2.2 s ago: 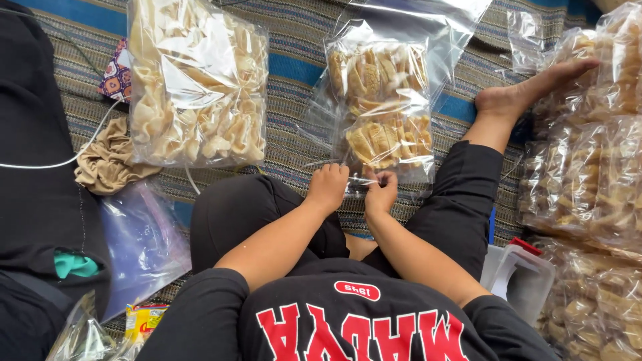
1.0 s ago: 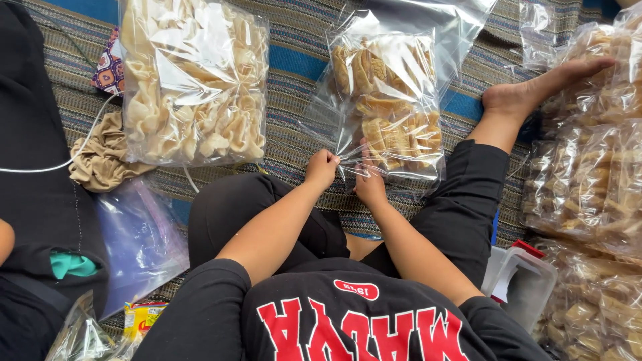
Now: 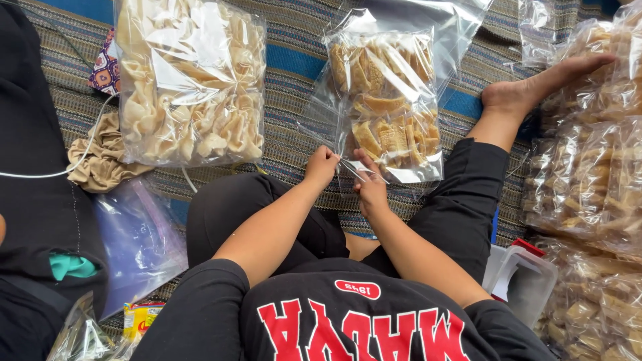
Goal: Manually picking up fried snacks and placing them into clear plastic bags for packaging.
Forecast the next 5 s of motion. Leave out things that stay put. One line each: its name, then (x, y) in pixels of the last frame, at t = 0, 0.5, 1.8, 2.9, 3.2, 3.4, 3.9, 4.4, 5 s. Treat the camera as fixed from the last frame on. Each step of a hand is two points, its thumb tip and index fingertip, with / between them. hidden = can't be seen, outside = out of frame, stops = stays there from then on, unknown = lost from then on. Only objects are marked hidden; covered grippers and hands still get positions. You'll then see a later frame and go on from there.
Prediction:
left hand: (336, 156)/(334, 162) (335, 158)/(333, 164) (330, 153)/(326, 158) (116, 225)/(126, 215) (57, 251)/(92, 230) (102, 218)/(116, 204) (84, 225)/(88, 209) (50, 229)/(51, 212) (325, 177)/(310, 142)
right hand: (358, 169)/(360, 152) (374, 166)/(382, 177) (363, 168)/(364, 169) (382, 202)/(379, 197) (381, 206)/(376, 201) (380, 205)/(375, 200) (377, 209)/(372, 204) (357, 208)/(378, 185) (380, 175)/(395, 177)

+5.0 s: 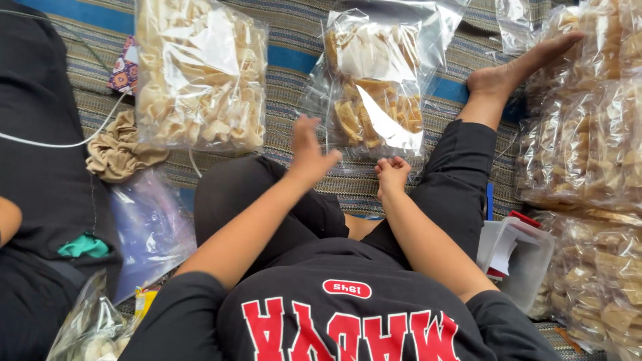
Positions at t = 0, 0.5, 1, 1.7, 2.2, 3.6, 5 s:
large clear bag of golden fried snacks: (375, 89) (378, 78) stops
left hand: (330, 153)/(314, 118) (338, 158)/(348, 124) (333, 157)/(347, 121) (332, 159)/(354, 122) (331, 161)/(355, 124) (346, 160)/(348, 117) (342, 141)/(342, 144)
right hand: (383, 157)/(398, 159) (376, 146)/(392, 154) (382, 146)/(417, 146) (405, 143)/(413, 140) (400, 143)/(402, 140) (353, 157)/(357, 137) (355, 152)/(355, 126)

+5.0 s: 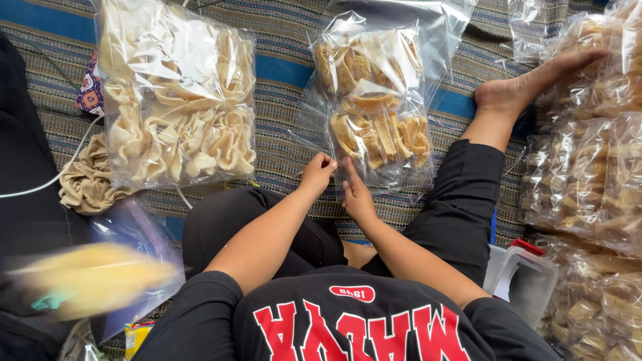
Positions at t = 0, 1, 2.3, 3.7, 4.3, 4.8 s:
large clear bag of golden fried snacks: (373, 103) (373, 104) (374, 102) (379, 102) (378, 105) (384, 122)
small clear packet of fried snacks: (95, 279) (95, 279) (95, 279) (95, 279) (95, 279) (170, 267)
left hand: (334, 163)/(335, 166) (335, 160)/(334, 164) (334, 161)/(334, 166) (331, 158)/(330, 165) (328, 156)/(324, 161) (193, 212)/(189, 189)
right hand: (348, 179)/(348, 153) (364, 173)/(368, 173) (337, 170)/(330, 165) (365, 167)/(364, 165) (373, 164)/(368, 169) (364, 216)/(359, 211)

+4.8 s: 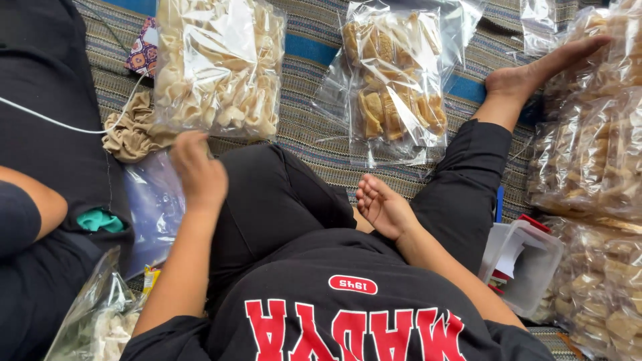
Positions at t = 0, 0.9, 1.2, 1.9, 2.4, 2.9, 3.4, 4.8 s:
small clear packet of fried snacks: (229, 166) (334, 178) (341, 171) (365, 204) (350, 201) (366, 183) (381, 210) (372, 242)
left hand: (210, 162)/(209, 137) (296, 169)/(301, 142) (315, 158)/(317, 140) (365, 203)/(373, 175) (345, 174)/(361, 170) (365, 261)/(379, 218) (379, 253)/(377, 184) (371, 271)/(381, 220)
right hand: (372, 179)/(367, 176) (384, 186)/(367, 179) (386, 184)/(375, 173) (387, 187)/(387, 183) (395, 189)/(394, 175) (383, 197)/(376, 175) (405, 246)/(416, 187) (444, 233)/(431, 226)

